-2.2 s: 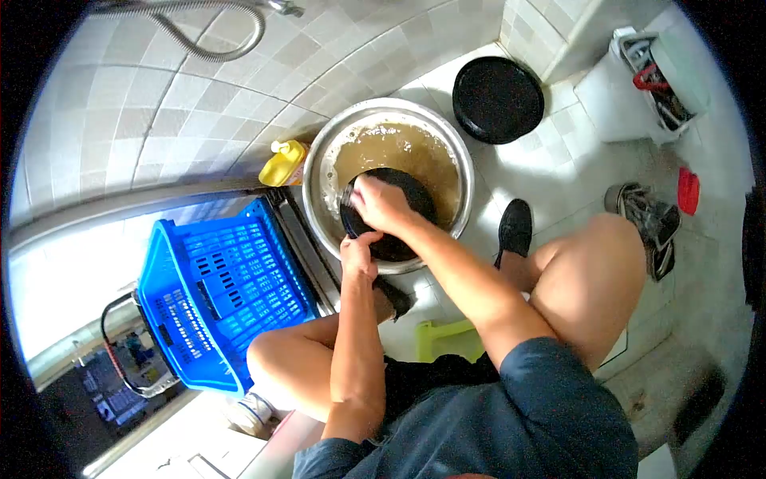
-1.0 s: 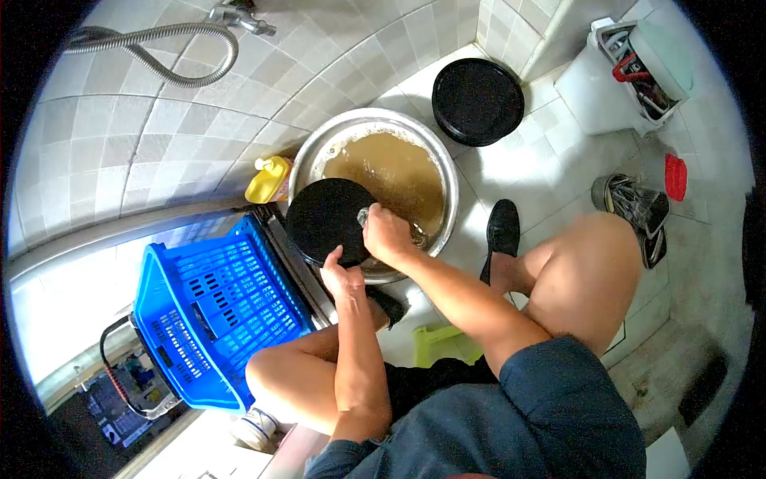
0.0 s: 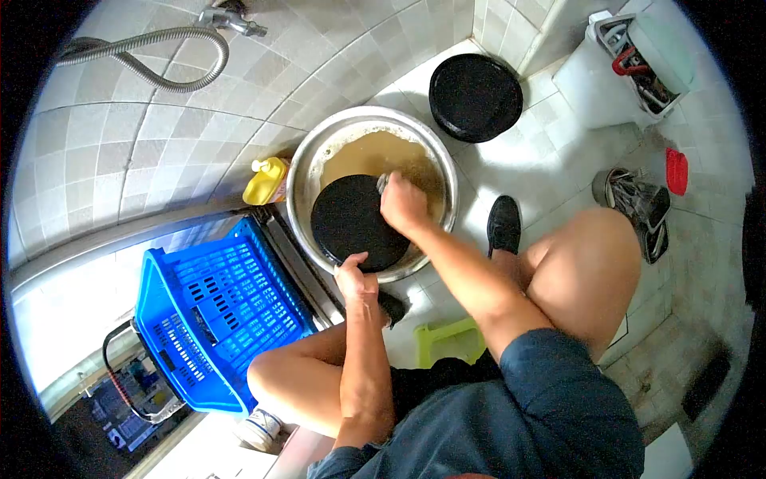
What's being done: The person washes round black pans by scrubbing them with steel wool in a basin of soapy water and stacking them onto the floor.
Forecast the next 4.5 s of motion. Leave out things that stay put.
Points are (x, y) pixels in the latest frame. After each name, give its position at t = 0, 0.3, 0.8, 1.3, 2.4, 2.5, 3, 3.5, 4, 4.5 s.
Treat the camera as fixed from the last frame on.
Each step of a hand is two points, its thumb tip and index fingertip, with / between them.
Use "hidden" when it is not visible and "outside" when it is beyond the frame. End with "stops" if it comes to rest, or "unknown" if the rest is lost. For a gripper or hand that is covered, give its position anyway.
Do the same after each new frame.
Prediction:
round black pan: (360, 224) (372, 229) (383, 231) (337, 227) (346, 227) (339, 227) (336, 226) (362, 225) (358, 215) (373, 226)
steel wool scrubber: (383, 183) (362, 185) (346, 188) (373, 217) (348, 225) (371, 206) (357, 223) (340, 236) (410, 212) (410, 219)
left hand: (360, 252)/(353, 242) (373, 259)/(362, 246) (379, 255)/(368, 241) (343, 251)/(337, 240) (347, 253)/(339, 242) (342, 253)/(332, 244) (337, 249)/(334, 242) (351, 251)/(352, 245) (350, 231)/(348, 226) (345, 225)/(362, 225)
right hand: (389, 188)/(394, 183) (366, 186)/(374, 185) (350, 188)/(359, 185) (378, 218)/(386, 217) (352, 225)/(362, 221) (376, 208)/(382, 206) (363, 227)/(370, 223) (347, 232)/(356, 227) (393, 171)/(408, 175) (396, 219)/(402, 216)

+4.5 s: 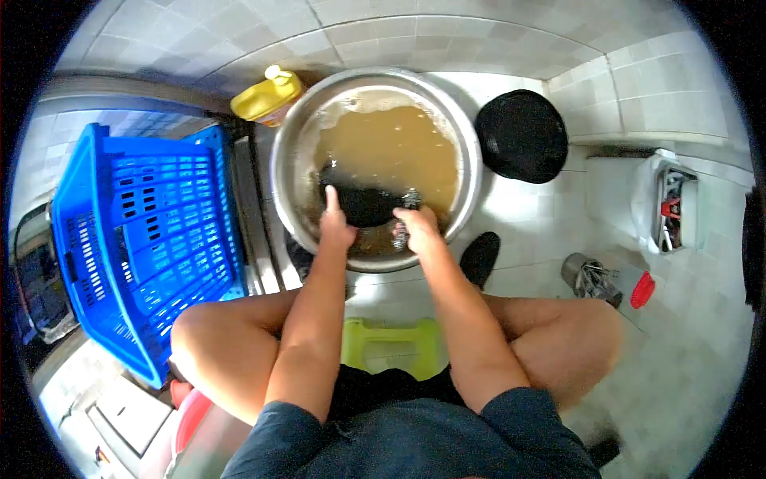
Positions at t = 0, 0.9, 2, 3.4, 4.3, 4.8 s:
round black pan: (363, 204) (390, 182) (383, 196) (299, 162) (397, 159) (532, 139)
steel wool scrubber: (407, 216) (408, 206) (455, 273) (453, 173) hidden hidden
left hand: (333, 188)/(346, 194) (363, 205)/(361, 206) (306, 221)/(337, 201) (247, 240)/(246, 218) (369, 255)/(376, 229) (348, 240)/(332, 228)
right hand: (393, 209)/(399, 208) (397, 193)/(401, 195) (429, 277)/(432, 254) (434, 199)/(454, 170) (464, 187)/(463, 193) (558, 171)/(554, 176)

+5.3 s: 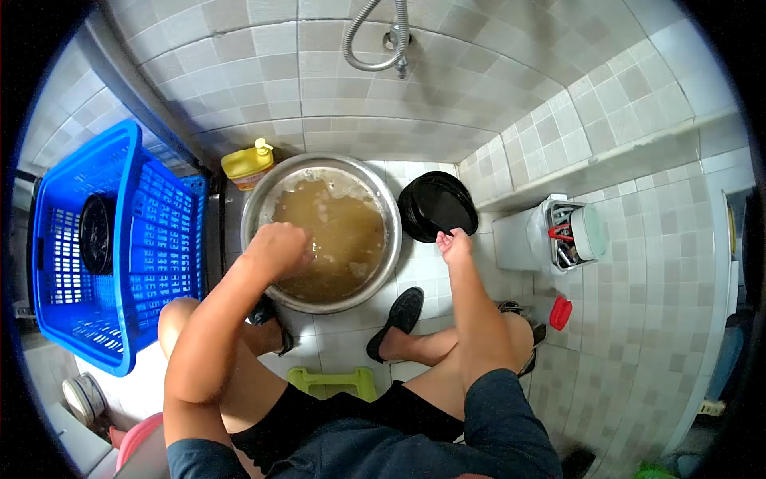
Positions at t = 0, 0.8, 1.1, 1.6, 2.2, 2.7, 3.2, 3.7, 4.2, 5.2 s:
round black pan: hidden hidden hidden hidden hidden (312, 244) (314, 251) (319, 251) (307, 255) (328, 258)
steel wool scrubber: hidden hidden hidden hidden hidden (329, 260) (319, 272) (316, 227) (300, 244) (330, 222)
left hand: (308, 255)/(295, 249) (303, 259)/(298, 254) (301, 252)/(295, 252) (296, 257)/(293, 259) (306, 251)/(297, 253) (301, 253)/(292, 250) (306, 261)/(301, 248) (309, 263)/(310, 251) (292, 251)/(304, 245) (313, 279)/(309, 267)
right hand: (452, 228)/(449, 230) (371, 230)/(377, 230) (331, 257)/(335, 237) (325, 243)/(325, 225) (327, 243)/(329, 238) (334, 257)/(337, 252) (327, 275)/(328, 269) (326, 226)/(326, 223) (306, 252)/(309, 247) (334, 230)/(336, 228)

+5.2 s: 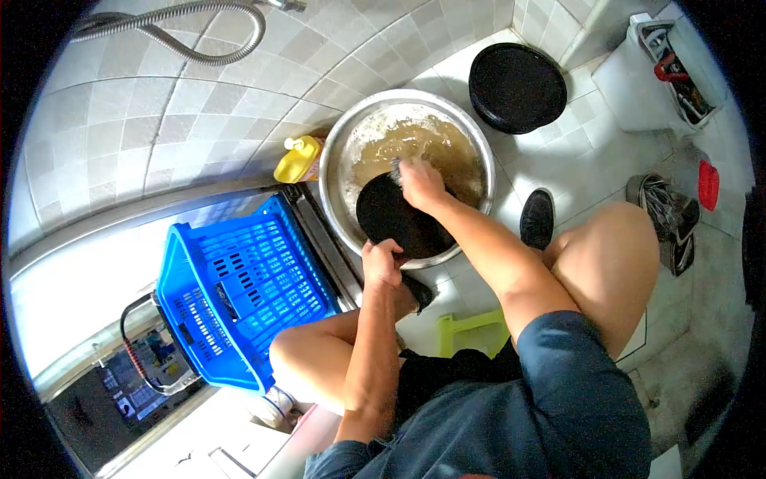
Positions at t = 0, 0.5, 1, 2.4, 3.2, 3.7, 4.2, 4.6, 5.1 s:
round black pan: (405, 216) (399, 217) (397, 211) (415, 205) (374, 204) (412, 217) (389, 203) (386, 207) (417, 217)
steel wool scrubber: (397, 171) (393, 169) (407, 164) (364, 191) (408, 170) (369, 190) (380, 236) (418, 164) (403, 169)
left hand: (397, 245)/(389, 235) (387, 248)/(376, 237) (390, 251)/(380, 240) (396, 245)/(387, 233) (382, 247)/(368, 234) (407, 251)/(404, 235) (370, 232)/(381, 219) (389, 242)/(380, 251) (413, 251)/(402, 251)
right hand: (406, 176)/(407, 173) (404, 176)/(404, 172) (421, 174)/(420, 170) (370, 194)/(372, 191) (417, 190)/(416, 185) (369, 211)/(374, 205) (393, 239)/(394, 237) (427, 177)/(427, 174) (413, 177)/(413, 176)

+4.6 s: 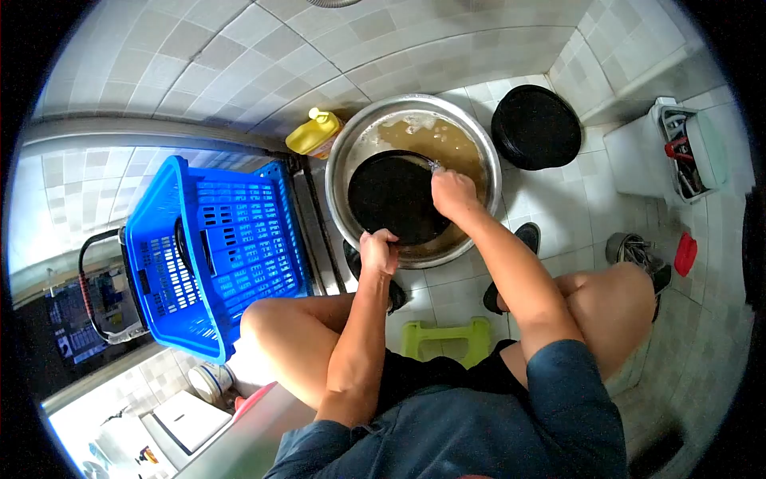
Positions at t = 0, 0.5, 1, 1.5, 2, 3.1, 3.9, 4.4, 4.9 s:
round black pan: (399, 199) (426, 216) (421, 212) (398, 193) (422, 209) (408, 185) (389, 203) (390, 208) (394, 210)
steel wool scrubber: (436, 169) (421, 170) (425, 166) (447, 179) (446, 192) (440, 160) (400, 199) (393, 195) (370, 192)
left hand: (392, 234)/(381, 240) (414, 247)/(404, 244) (408, 245)/(406, 235) (398, 212)/(399, 206) (405, 207)/(410, 207) (421, 226)/(412, 197) (399, 216)/(390, 208) (396, 218)/(383, 210) (396, 211)/(385, 209)
right hand: (441, 182)/(441, 180) (429, 179)/(428, 178) (426, 183)/(426, 180) (429, 194)/(438, 184) (431, 196)/(436, 190) (424, 173)/(430, 167) (404, 207)/(406, 192) (399, 202)/(403, 193) (375, 199)/(375, 191)

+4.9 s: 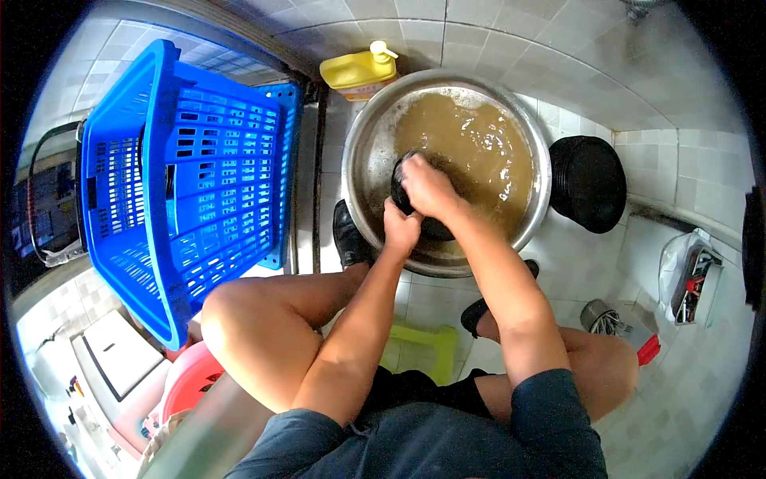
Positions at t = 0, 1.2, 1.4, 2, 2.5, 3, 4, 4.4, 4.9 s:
round black pan: (420, 201) (440, 210) (439, 218) (447, 215) (445, 216) (435, 222) (448, 225) (453, 226) (455, 224)
steel wool scrubber: (402, 170) hidden hidden (444, 237) (494, 211) (487, 210) (472, 208) (473, 185) (470, 168)
left hand: (423, 204)/(408, 194) (434, 216)/(418, 205) (434, 217)/(420, 204) (422, 207)/(425, 207) (416, 205)/(417, 205) (424, 209)/(417, 206) (432, 227)/(432, 221) (433, 250)/(409, 219) (431, 256)/(430, 231)
right hand: (406, 181)/(409, 172) (439, 147)/(440, 144) (424, 175)/(422, 169) (452, 254)/(451, 246) (488, 223)/(500, 213) (480, 207)/(484, 201) (470, 213)/(473, 209) (476, 194)/(478, 188) (470, 179)/(475, 176)

